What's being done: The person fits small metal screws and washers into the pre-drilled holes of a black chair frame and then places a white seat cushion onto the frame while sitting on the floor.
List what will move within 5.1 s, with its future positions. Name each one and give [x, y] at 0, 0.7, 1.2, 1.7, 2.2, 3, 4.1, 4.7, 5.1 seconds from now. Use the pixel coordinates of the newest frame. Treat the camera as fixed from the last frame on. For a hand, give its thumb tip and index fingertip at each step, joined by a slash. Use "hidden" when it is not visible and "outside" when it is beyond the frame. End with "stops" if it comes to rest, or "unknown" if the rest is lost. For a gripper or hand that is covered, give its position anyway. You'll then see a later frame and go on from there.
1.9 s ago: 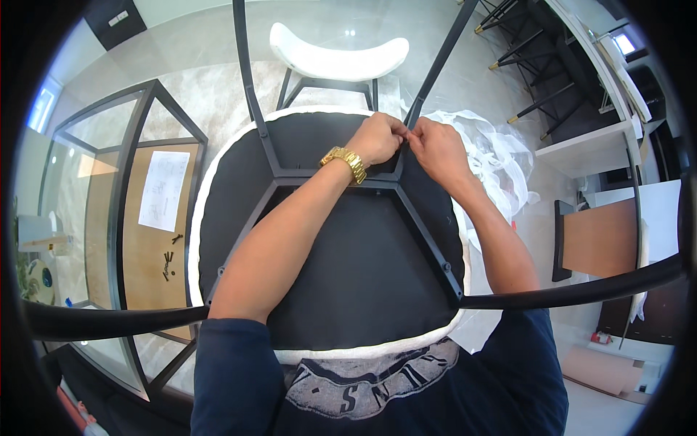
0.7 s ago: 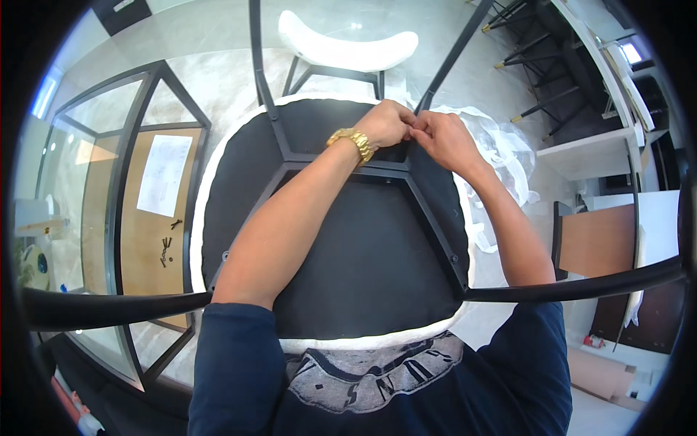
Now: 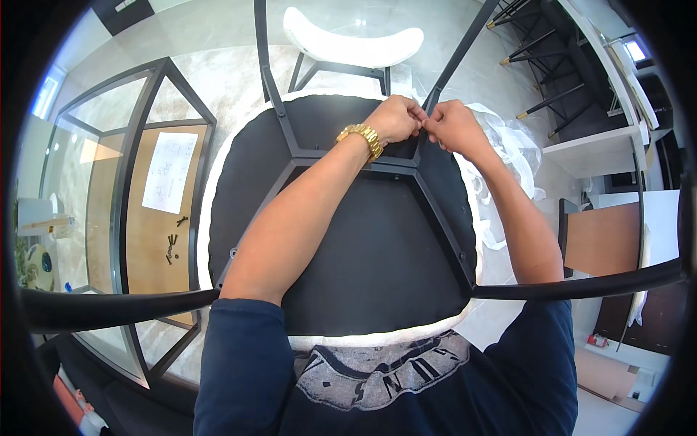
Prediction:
silver hex key: hidden [433, 132] [432, 132] [436, 136] [442, 126] [418, 112] [429, 122] [412, 110] [405, 112]
left hand: [420, 124]/[424, 124] [428, 122]/[428, 123] [428, 121]/[423, 118] [433, 128]/[431, 125] [435, 123]/[433, 120] [409, 92]/[416, 105] [411, 121]/[424, 120] [400, 106]/[408, 103] [395, 96]/[398, 95]
right hand: [427, 122]/[436, 130] [438, 140]/[444, 140] [435, 139]/[437, 136] [441, 143]/[443, 148] [451, 130]/[452, 132] [431, 142]/[430, 138] [438, 135]/[438, 130] [428, 141]/[430, 134] [416, 105]/[414, 114]

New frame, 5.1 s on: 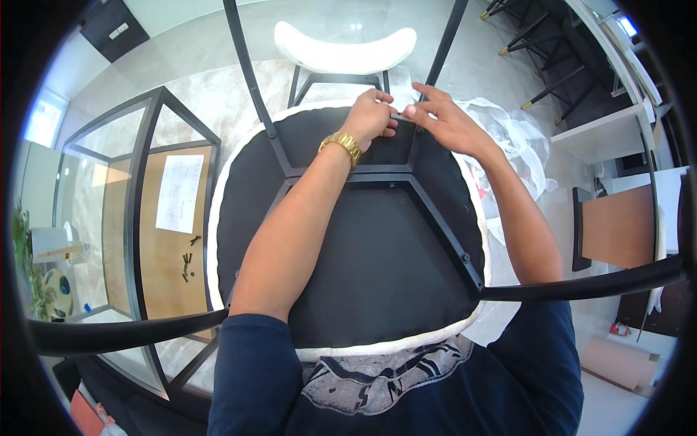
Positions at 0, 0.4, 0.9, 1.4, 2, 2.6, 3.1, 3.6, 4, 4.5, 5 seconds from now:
silver hex key: [401, 118] [412, 113] [408, 113] [406, 113] [413, 115] [411, 113] [408, 116] [430, 145] [436, 156] [432, 162] [432, 162]
left hand: [389, 103]/[393, 101] [405, 96]/[414, 112] [400, 87]/[413, 112] [395, 84]/[409, 111] [397, 85]/[411, 114] [409, 112]/[415, 117] [405, 121]/[413, 112] [417, 130]/[419, 127] [424, 131]/[416, 128] [407, 114]/[405, 120] [403, 123]/[412, 123]
right hand: [409, 111]/[411, 118] [430, 107]/[433, 112] [436, 110]/[439, 116] [433, 112]/[438, 119] [427, 105]/[428, 112] [423, 104]/[423, 111] [419, 120]/[416, 120] [435, 144]/[431, 135] [441, 158]/[440, 156] [413, 127]/[427, 129] [418, 130]/[419, 125]

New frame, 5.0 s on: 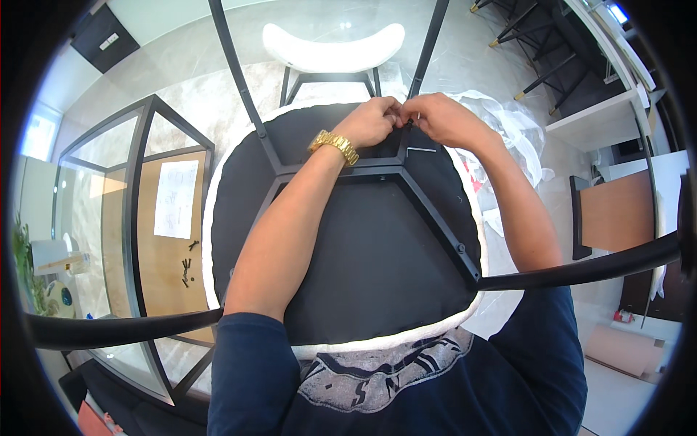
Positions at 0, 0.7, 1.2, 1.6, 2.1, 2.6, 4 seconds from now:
black screw: hidden [404, 118] [409, 117] [405, 117] [404, 118] [411, 117] [443, 121]
left hand: [392, 117]/[401, 117] [386, 118]/[395, 118] [389, 117]/[400, 118] [387, 118]/[398, 118] [389, 120]/[400, 119] [406, 127]/[406, 125] [408, 123]/[413, 122]
right hand: [406, 124]/[407, 119] [411, 121]/[413, 115] [410, 121]/[409, 117] [411, 125]/[413, 117] [411, 117]/[410, 117] [419, 109]/[418, 109] [457, 113]/[448, 103]

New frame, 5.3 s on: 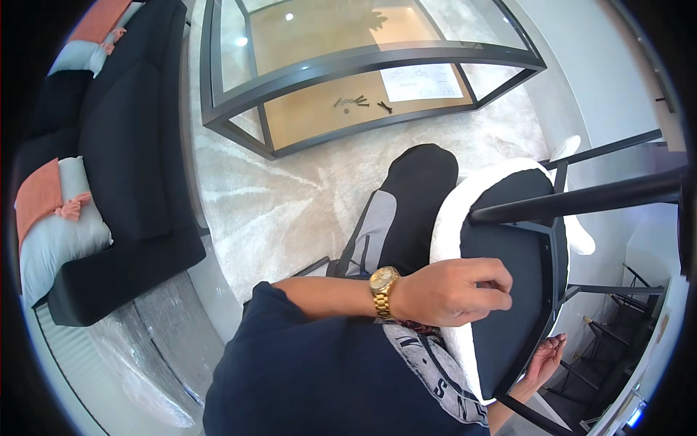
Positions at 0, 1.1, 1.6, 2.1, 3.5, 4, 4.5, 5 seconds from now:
black screw: hidden hidden hidden [553, 323] [572, 324] [571, 320] stops
left hand: [486, 306]/[504, 305] [490, 294]/[512, 299] [482, 268]/[503, 277] [470, 251]/[488, 262] [564, 315]/[565, 308] stops
right hand: [565, 344]/[565, 334] [562, 337]/[563, 329] [559, 328]/[560, 322] [557, 327]/[559, 323] [571, 331]/[579, 328] [569, 329]/[578, 328] [571, 331]/[580, 330] [565, 330]/[573, 330]

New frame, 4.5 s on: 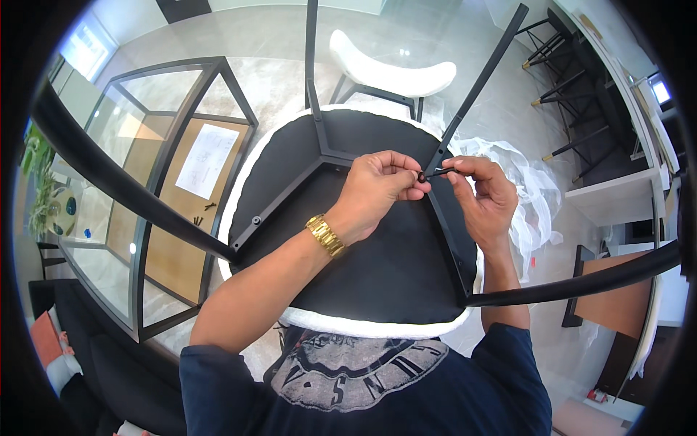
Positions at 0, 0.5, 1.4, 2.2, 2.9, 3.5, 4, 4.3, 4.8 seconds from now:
black screw: [438, 172] [432, 178] [449, 144] [442, 141] hidden hidden hidden hidden [447, 147]
small dark washer: [421, 178] [422, 179] hidden hidden hidden hidden hidden [317, 254] [320, 259]
left hand: [415, 174]/[417, 170] [416, 175]/[418, 171] [447, 138]/[448, 141] [415, 139]/[413, 139] [329, 264]/[331, 252] [328, 261]/[329, 252] [326, 263]/[327, 254] [317, 258]/[313, 249] [316, 260]/[311, 253]
right hand: [451, 176]/[454, 165] [444, 184]/[447, 176] [454, 146]/[453, 142] [445, 145]/[446, 141] [455, 148]/[455, 141] [464, 140]/[464, 137] [467, 142]/[466, 138] [454, 143]/[454, 137] [453, 148]/[452, 144]

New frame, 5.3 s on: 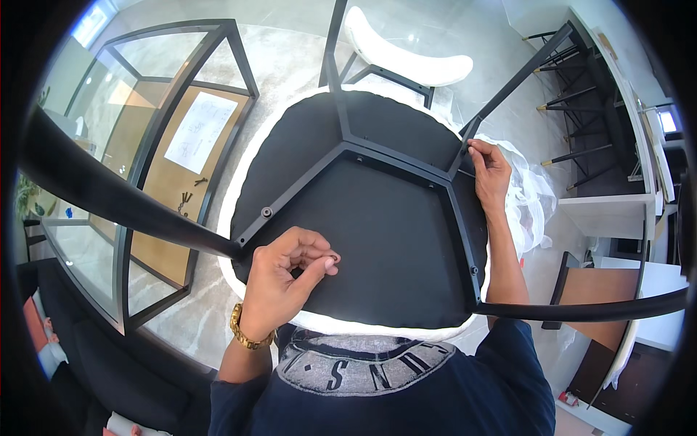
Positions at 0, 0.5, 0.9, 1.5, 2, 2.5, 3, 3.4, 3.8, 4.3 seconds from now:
black screw: [468, 143] [466, 145] [465, 146] [465, 147] [464, 146] [464, 146] [463, 146] [463, 145] [461, 146] [486, 150]
small dark washer: [335, 257] [335, 256] [336, 256] [337, 257] [336, 258] [336, 258] [335, 258] [334, 258] [349, 260] [455, 178]
left hand: [329, 258]/[325, 248] [329, 258]/[325, 248] [330, 258]/[326, 248] [329, 259]/[326, 248] [331, 261]/[327, 248] [329, 260]/[326, 249] [330, 261]/[326, 248] [328, 260]/[324, 249] [342, 262]/[344, 254] [453, 174]/[450, 170]
right hand: [472, 150]/[472, 143] [471, 150]/[471, 144] [471, 150]/[471, 144] [471, 150]/[471, 145] [470, 150]/[470, 145] [470, 150]/[470, 145] [468, 150]/[469, 145] [469, 150]/[469, 144] [466, 151]/[467, 144] [500, 152]/[505, 147]

